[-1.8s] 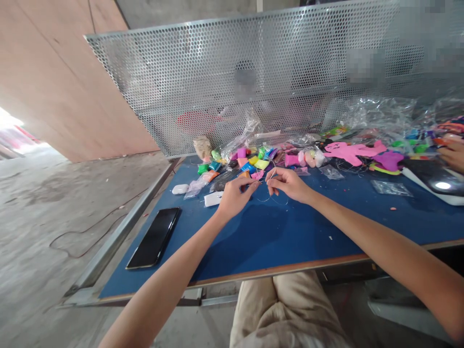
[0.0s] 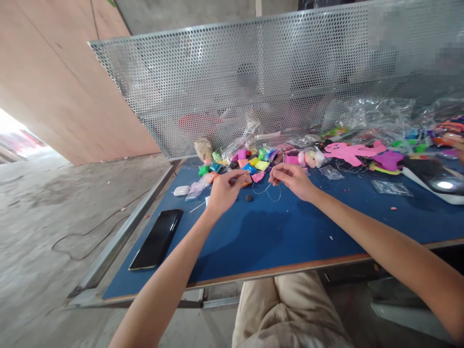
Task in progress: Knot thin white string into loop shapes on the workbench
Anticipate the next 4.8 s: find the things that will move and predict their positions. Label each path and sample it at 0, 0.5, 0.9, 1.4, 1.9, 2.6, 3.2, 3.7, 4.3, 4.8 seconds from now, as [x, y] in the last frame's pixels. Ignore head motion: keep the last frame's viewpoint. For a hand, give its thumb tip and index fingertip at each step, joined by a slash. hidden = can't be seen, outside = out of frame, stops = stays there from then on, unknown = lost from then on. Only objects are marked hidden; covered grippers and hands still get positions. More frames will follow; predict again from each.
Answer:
left hand: [246, 177]/[250, 174] [253, 182]/[258, 178] [255, 183]/[257, 181] [258, 182]/[259, 184] [260, 184]/[261, 189] [260, 186]/[263, 189] [261, 188]/[264, 191] [262, 187]/[265, 191] [263, 190]/[266, 194] [263, 194]/[269, 195]
right hand: [274, 174]/[271, 177] [269, 181]/[266, 183] [268, 184]/[265, 184] [267, 181]/[264, 184] [267, 182]/[265, 184] [268, 182]/[260, 179] [266, 187]/[265, 186] [267, 187]/[266, 185] [267, 191]/[269, 190] [264, 196]/[266, 188]

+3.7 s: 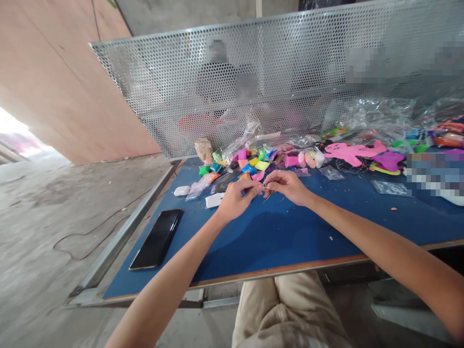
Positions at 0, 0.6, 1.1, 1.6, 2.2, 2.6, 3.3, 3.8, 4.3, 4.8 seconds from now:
left hand: [261, 188]/[265, 191] [263, 190]/[266, 194] [262, 194]/[268, 196] [262, 191]/[261, 182] [259, 192]/[267, 182] [258, 193]/[267, 184] [257, 193]/[263, 185] [254, 194]/[265, 188] [256, 192]/[264, 189] [251, 181]/[252, 181]
right hand: [267, 187]/[266, 185] [267, 192]/[268, 190] [264, 196]/[265, 189] [264, 188]/[265, 187] [264, 190]/[263, 188] [267, 187]/[263, 190] [264, 196]/[264, 193] [264, 197]/[265, 195] [264, 195]/[266, 193] [274, 179]/[265, 177]

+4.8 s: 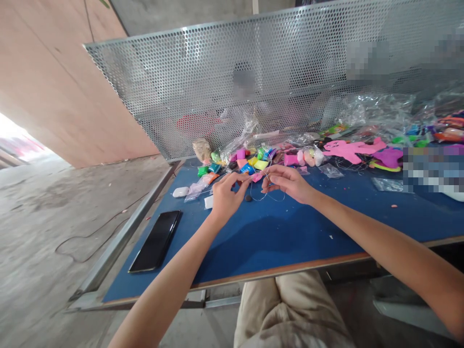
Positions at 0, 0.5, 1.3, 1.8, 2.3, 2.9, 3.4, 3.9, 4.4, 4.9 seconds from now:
thin white string: [257, 189] [243, 190] [268, 171] [270, 149] [259, 167] [270, 177] [277, 187] [257, 96] [227, 135] [230, 138]
left hand: [250, 181]/[250, 181] [237, 173]/[235, 173] [254, 161]/[259, 161] [267, 145]/[271, 139] [247, 168]/[249, 165] [258, 183]/[263, 178] [273, 200]/[266, 176] [276, 184]/[281, 186] [285, 180]/[321, 190] [342, 216]/[364, 244]
right hand: [272, 179]/[263, 177] [263, 193]/[252, 188] [299, 152]/[278, 160] [267, 167]/[260, 168] [270, 170]/[261, 167] [274, 168]/[275, 179] [270, 170]/[274, 180] [265, 69]/[250, 98] [219, 115]/[227, 128] [226, 126]/[236, 136]

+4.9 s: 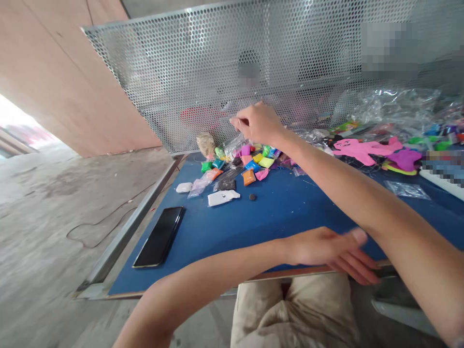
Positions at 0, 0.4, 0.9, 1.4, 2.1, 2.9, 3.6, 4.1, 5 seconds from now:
thin white string: [236, 135] [275, 179] [279, 189] [271, 188] [266, 181] [267, 182] [267, 183] [269, 183] [271, 188]
left hand: [360, 228]/[380, 258] [281, 197]/[260, 171] [277, 192]/[273, 179] [278, 196]/[279, 200] [267, 185]/[268, 188] [269, 186]/[267, 189] [272, 193]/[264, 192] [266, 195]/[263, 193] [265, 188]/[262, 183]
right hand: [233, 122]/[243, 133] [280, 167]/[284, 177] [283, 172]/[279, 184] [279, 180]/[275, 183] [279, 184]/[271, 185] [278, 186]/[270, 186] [276, 193]/[269, 193] [276, 193]/[270, 196] [276, 192]/[266, 186]

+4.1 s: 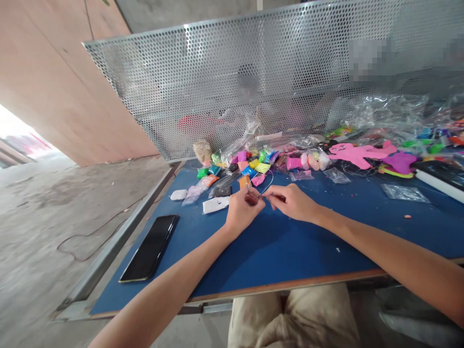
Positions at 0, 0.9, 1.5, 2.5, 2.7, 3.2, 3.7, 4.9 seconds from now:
thin white string: [264, 189] [266, 193] [278, 203] [283, 193] [283, 195] [284, 198] [282, 190] [278, 190]
left hand: [261, 201]/[258, 199] [260, 194]/[257, 189] [264, 193]/[260, 188] [267, 194]/[265, 184] [268, 195]/[265, 185] [267, 194]/[266, 193] [268, 196]/[265, 196] [262, 192]/[261, 192]
right hand: [271, 199]/[265, 202] [271, 198]/[261, 192] [272, 200]/[264, 198] [275, 193]/[271, 197] [275, 195]/[270, 199] [274, 199]/[272, 201] [272, 196]/[269, 195] [271, 195]/[269, 197]

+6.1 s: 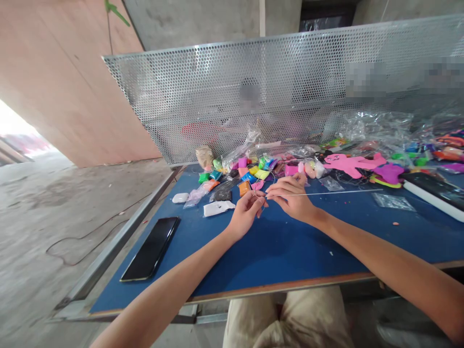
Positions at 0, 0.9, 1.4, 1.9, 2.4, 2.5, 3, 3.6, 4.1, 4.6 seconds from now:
thin white string: [279, 195] [272, 190] [271, 192] [274, 203] [280, 205] stops
left hand: [265, 198]/[265, 198] [268, 200]/[267, 206] [267, 209]/[264, 203] [276, 231]/[277, 233] [278, 220]/[279, 214] [278, 219]/[279, 213] [276, 217]/[280, 213] [276, 220]/[282, 213] [277, 223]/[284, 214] [281, 228]/[287, 221]
right hand: [271, 197]/[268, 198] [270, 194]/[270, 196] [270, 202]/[270, 205] [279, 214]/[278, 215] [280, 212]/[279, 214] [280, 212]/[279, 214] [282, 211]/[281, 211] stops

